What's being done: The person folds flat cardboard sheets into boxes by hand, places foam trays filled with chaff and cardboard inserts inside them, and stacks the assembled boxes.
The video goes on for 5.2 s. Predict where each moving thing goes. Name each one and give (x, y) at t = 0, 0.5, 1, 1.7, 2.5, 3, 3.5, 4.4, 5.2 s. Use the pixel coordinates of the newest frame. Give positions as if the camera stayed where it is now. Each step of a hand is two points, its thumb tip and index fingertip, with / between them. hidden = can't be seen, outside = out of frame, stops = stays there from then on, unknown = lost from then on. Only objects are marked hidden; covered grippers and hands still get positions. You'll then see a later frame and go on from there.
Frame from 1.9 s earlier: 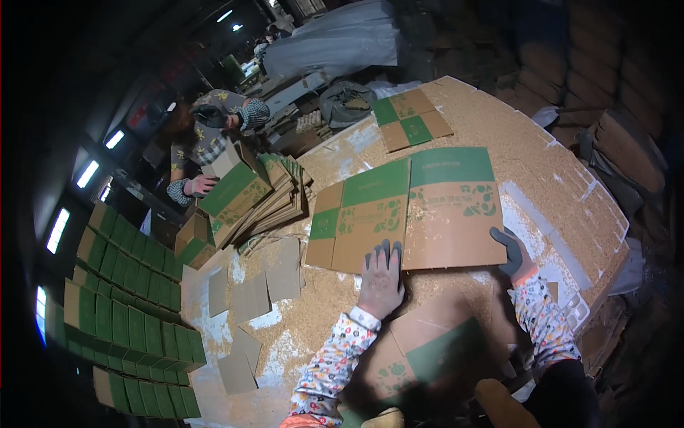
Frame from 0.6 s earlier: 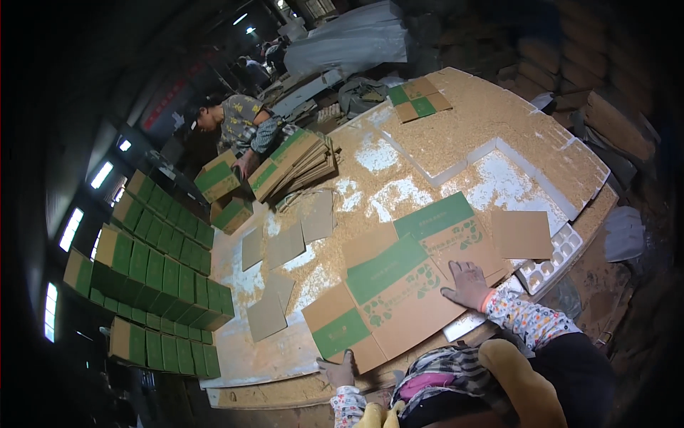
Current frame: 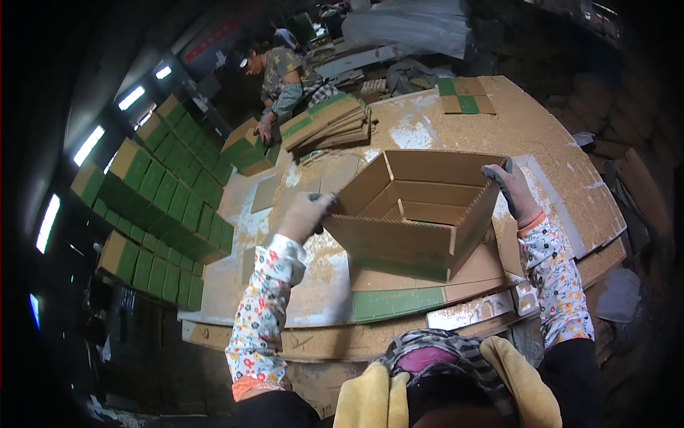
green and brown cardboard box: (411, 214) (436, 221) (437, 218) (408, 242) (427, 230) (422, 217) (419, 218) (432, 211) (424, 209)
foam tray filled with chaff: hidden hidden hidden hidden (492, 180) (433, 216) stops
plain cardboard insert: (509, 244) (509, 244) (509, 244) (509, 244) (509, 244) (509, 244) (509, 244) (551, 241) (444, 198)
left hand: (342, 211)/(336, 214) (403, 231)/(370, 208) (394, 248)/(391, 232) (354, 209)/(352, 198) (374, 174)/(382, 178) (365, 193)/(363, 188) (363, 195)/(358, 190) (378, 186)/(367, 184) (407, 187)/(402, 179)
right hand: (485, 164)/(490, 163) (469, 178)/(471, 175) (522, 177)/(481, 190) (593, 250)/(593, 259) (540, 218)/(540, 192) (500, 188)/(506, 167) (535, 209)/(543, 195) (547, 248)/(550, 244) (457, 224)/(451, 184)

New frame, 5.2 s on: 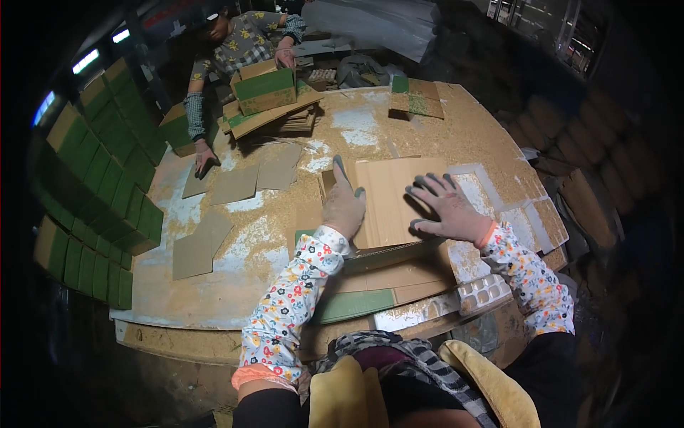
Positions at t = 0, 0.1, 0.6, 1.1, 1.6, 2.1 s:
green and brown cardboard box: (387, 214) (387, 214) (384, 212) (378, 206) (296, 243) (205, 287)
plain cardboard insert: (395, 201) (385, 221) (377, 231) stops
left hand: (362, 188)/(355, 179) (355, 209)/(348, 201) (366, 251)/(368, 233) (323, 219)/(302, 213) (287, 281)/(291, 276) (282, 343)/(278, 334)
right hand: (416, 231)/(411, 190) (409, 238)/(401, 211) (423, 221)/(410, 207) (436, 198)/(426, 185) (378, 219)/(374, 222) (283, 295)/(284, 273)

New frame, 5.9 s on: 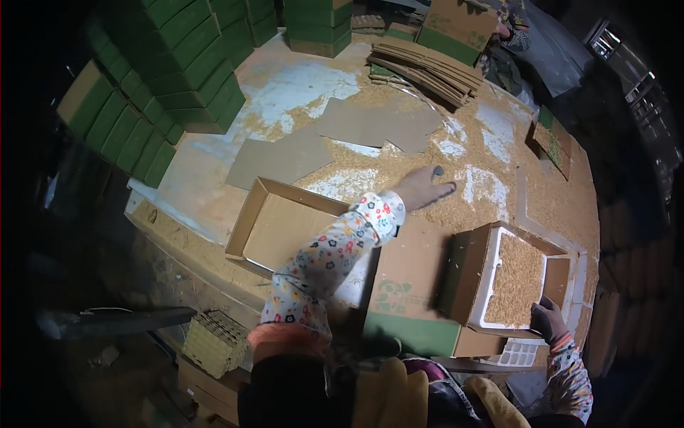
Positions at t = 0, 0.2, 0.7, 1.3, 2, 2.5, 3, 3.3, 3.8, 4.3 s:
green and brown cardboard box: (504, 284) (507, 295) (525, 279) (540, 296) (548, 287) (505, 282) (288, 228) (294, 237) stops
green and brown cardboard box: (411, 294) (411, 294) (411, 294) (411, 294) (411, 294) (411, 294) (411, 294) (443, 289) (517, 255) (526, 286)
foam tray filled with chaff: (511, 281) (515, 301) (502, 280) hidden hidden hidden hidden hidden hidden hidden
plain cardboard insert: (256, 164) (256, 164) (418, 155) (500, 251) (274, 236) stops
left hand: (448, 183)/(437, 174) (321, 182)/(319, 146) (438, 161)/(442, 149) (495, 301)/(519, 266) (469, 228)/(464, 209) (409, 260)/(411, 250) (249, 259)/(257, 254) (361, 320)/(340, 297) (422, 286)/(400, 234) (485, 233)/(477, 223)
right hand: (537, 305)/(533, 299) (539, 313)/(537, 303) (542, 302)/(544, 296) (533, 291)/(540, 270) (556, 281)/(552, 267) (523, 284)/(510, 279) (345, 248)/(365, 236) (489, 316)/(514, 309) (552, 318)/(555, 300) (591, 291)/(594, 284)

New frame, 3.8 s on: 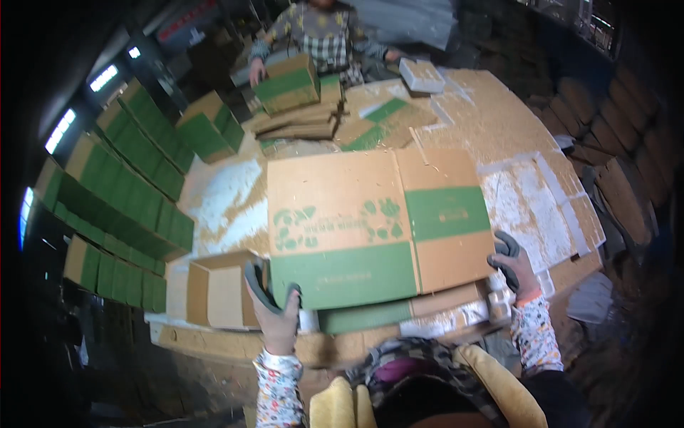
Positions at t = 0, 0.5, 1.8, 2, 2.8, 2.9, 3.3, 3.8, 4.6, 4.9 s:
green and brown cardboard box: (379, 225) (419, 242) (406, 249) (406, 246) (383, 265) (379, 265) (372, 269) (441, 272) (444, 273) (420, 239)
foam tray filled with chaff: hidden (587, 222) (587, 222) (587, 222) (587, 222) (587, 222) (552, 219) (428, 217) (430, 258) (422, 243)
left hand: (296, 288)/(257, 262) (328, 228)/(325, 224) (361, 276)/(351, 252) (331, 263)/(321, 241) (327, 236)/(310, 213) (319, 235)/(306, 215) (311, 221)/(315, 216) (362, 192)/(376, 192) (317, 203)/(311, 201) (328, 209)/(322, 213)
right hand: (494, 249)/(494, 230) (515, 196)/(523, 185) (484, 211)/(449, 219) (436, 221)/(448, 206) (588, 254)/(590, 256) (579, 257)/(585, 253) (561, 261)/(556, 251) (490, 215)/(484, 207) (481, 248)/(490, 229) (449, 231)/(454, 205)

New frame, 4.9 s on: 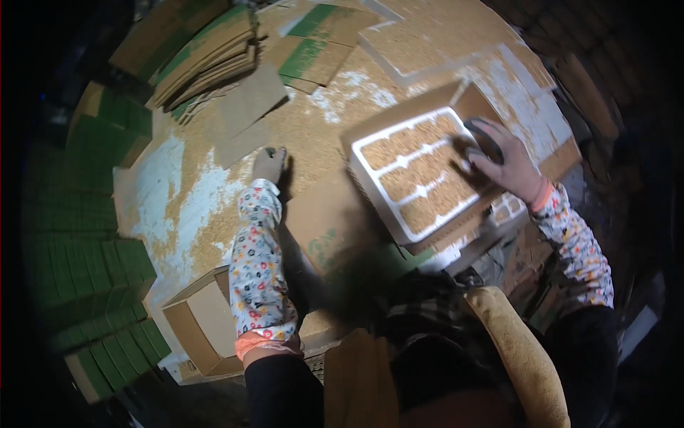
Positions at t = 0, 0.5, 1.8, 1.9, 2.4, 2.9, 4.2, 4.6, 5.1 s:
bunch of cardboard inserts: hidden hidden hidden hidden hidden (448, 256) (610, 259) (552, 50) (393, 30)
gray woven sack: hidden (490, 246) (490, 246) (490, 246) (481, 222) (478, 243) hidden hidden hidden
left hand: (283, 150)/(275, 157) (411, 216)/(417, 171) (482, 286)/(482, 271) (481, 280)/(480, 269) (453, 266)/(450, 256) (457, 272)/(456, 258) (589, 280)/(604, 251) (498, 121)/(466, 66) (412, 205)/(397, 191)
right hand: (474, 157)/(474, 123) (541, 266)/(540, 258) (502, 303)/(502, 299) (501, 288)/(502, 283) (489, 223)/(499, 220) (464, 262)/(460, 263) (617, 278)/(630, 261) outside outside

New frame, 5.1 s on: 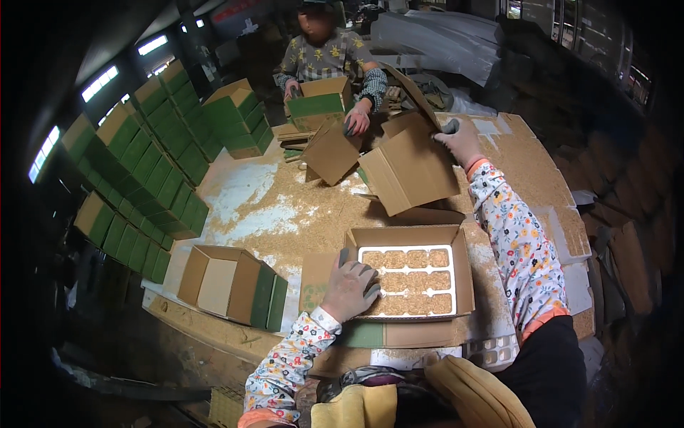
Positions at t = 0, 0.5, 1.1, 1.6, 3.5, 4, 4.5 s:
green and brown cardboard box: (409, 273) (406, 269) (406, 269) (389, 270) (208, 269) hidden hidden
green and brown cardboard box: (379, 332) (379, 332) (379, 332) (379, 332) (408, 261) (398, 286) (398, 269)
bunch of cardboard inserts: (406, 160) (366, 188) stops
plain cardboard insert: (411, 94) (444, 112) (406, 272) (392, 277) hidden hidden hidden
left hand: (379, 287)/(374, 273) (364, 200)/(326, 168) (390, 293)/(393, 278) (354, 279)/(349, 278) (373, 283)/(372, 276) (337, 255)/(322, 229) (318, 284)/(319, 258)
right hand: (435, 133)/(448, 131) (479, 143)/(472, 145) (430, 287)/(430, 261) (436, 274)/(435, 261) (448, 235)/(492, 227) (399, 306)/(413, 254) (432, 260)/(440, 249)

